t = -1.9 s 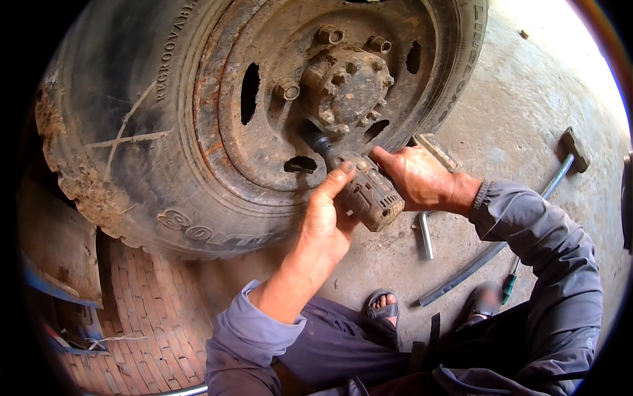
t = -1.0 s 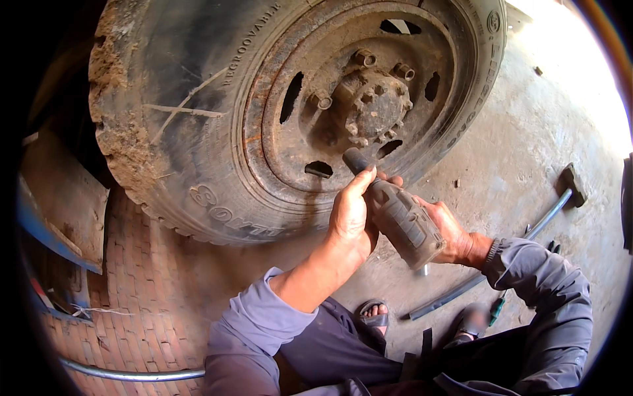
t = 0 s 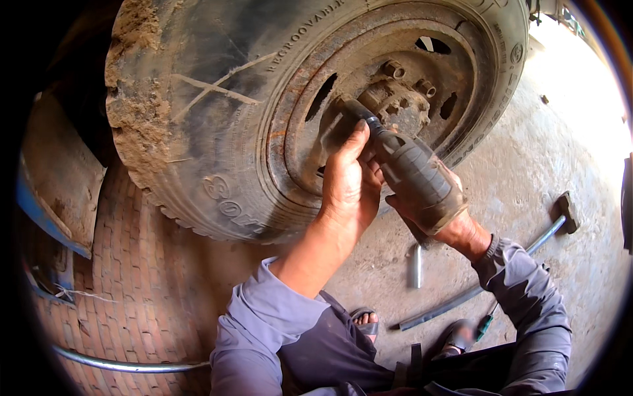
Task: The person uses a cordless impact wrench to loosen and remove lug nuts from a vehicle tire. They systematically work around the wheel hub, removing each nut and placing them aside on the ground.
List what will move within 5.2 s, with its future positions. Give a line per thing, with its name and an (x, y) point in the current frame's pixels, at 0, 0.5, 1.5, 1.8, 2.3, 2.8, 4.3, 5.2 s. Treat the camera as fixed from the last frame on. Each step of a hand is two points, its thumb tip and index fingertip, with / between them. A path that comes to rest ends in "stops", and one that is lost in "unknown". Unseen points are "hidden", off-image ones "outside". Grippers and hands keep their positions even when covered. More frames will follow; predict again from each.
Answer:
cordless impact wrench: (415, 178) (417, 173) (406, 189) (418, 181) (410, 177) (412, 175) (409, 176) (404, 177)
left hand: (360, 123)/(378, 126) (360, 134)/(375, 134) (362, 128)/(383, 134) (374, 123)/(383, 128) (367, 120)/(377, 126) (366, 128)/(386, 131) (386, 138)/(405, 140) (374, 140)/(398, 141)
right hand: (402, 190)/(392, 161) (392, 195)/(401, 168) (392, 201)/(397, 174) (398, 198)/(399, 168) (382, 192)/(381, 165) (383, 192)/(382, 165) (410, 185)/(422, 161) (411, 184)/(417, 159)

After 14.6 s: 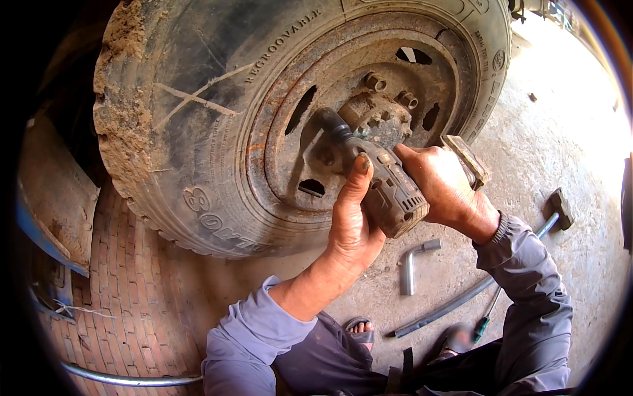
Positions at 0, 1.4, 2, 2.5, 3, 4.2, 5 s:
cordless impact wrench: (389, 187) (388, 188) (388, 187) (384, 186) (374, 187) stops
left hand: (355, 159)/(381, 150) (356, 160)/(380, 152) (355, 158)/(381, 150) (350, 153)/(379, 143) (337, 155)/(370, 143) (344, 160)/(367, 145) (346, 158)/(361, 144)
right hand: (399, 189)/(403, 168) (399, 189)/(403, 168) (399, 188)/(403, 167) (402, 195)/(397, 157) (396, 197)/(390, 150) (385, 198)/(398, 163) (359, 213)/(364, 174)

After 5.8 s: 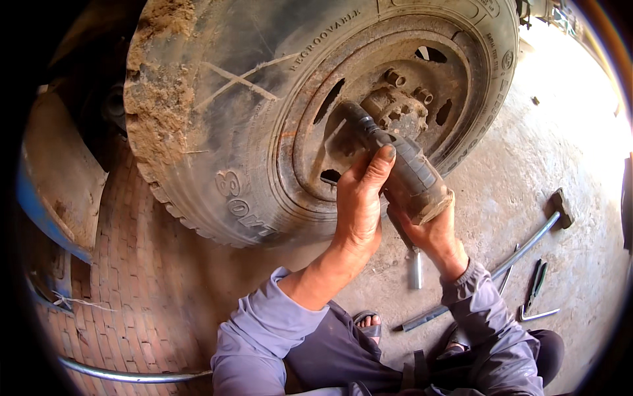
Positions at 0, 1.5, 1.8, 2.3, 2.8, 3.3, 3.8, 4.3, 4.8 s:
cordless impact wrench: (408, 176) (453, 173) (453, 185) (459, 151) (458, 153) (458, 156) (466, 147) (465, 136) (468, 134)
left hand: (384, 145)/(393, 147) (413, 117)/(428, 124) (406, 134)/(420, 136) (420, 99)/(447, 110) (428, 110)/(447, 116) (440, 124)/(448, 135) (437, 123)/(452, 128) (404, 142)/(420, 144) (398, 152)/(417, 153)
right hand: (385, 194)/(390, 169) (423, 188)/(431, 162) (428, 206)/(448, 175) (439, 166)/(455, 141) (430, 168)/(441, 142) (426, 168)/(429, 150) (449, 155)/(448, 126) (448, 151)/(437, 118) (454, 148)/(449, 124)

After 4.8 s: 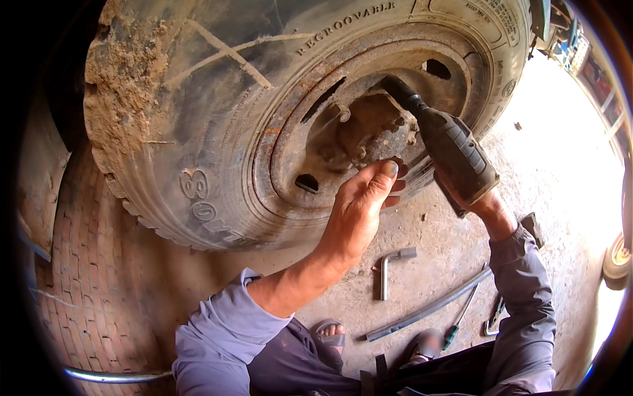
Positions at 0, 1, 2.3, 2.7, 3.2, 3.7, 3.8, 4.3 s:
cordless impact wrench: (455, 153) (451, 156) (450, 154) (449, 154) (426, 167) (414, 167) (412, 168) (407, 169)
left hand: (386, 165)/(402, 167) (394, 178)/(405, 178) (405, 183)/(413, 185) (415, 179)/(419, 164) unknown
right hand: (438, 165)/(437, 140) (434, 168)/(435, 144) (433, 169)/(435, 142) (433, 169)/(434, 137) (434, 173)/(442, 157) (425, 173)/(435, 161) (423, 174)/(433, 161) (422, 174)/(428, 161)

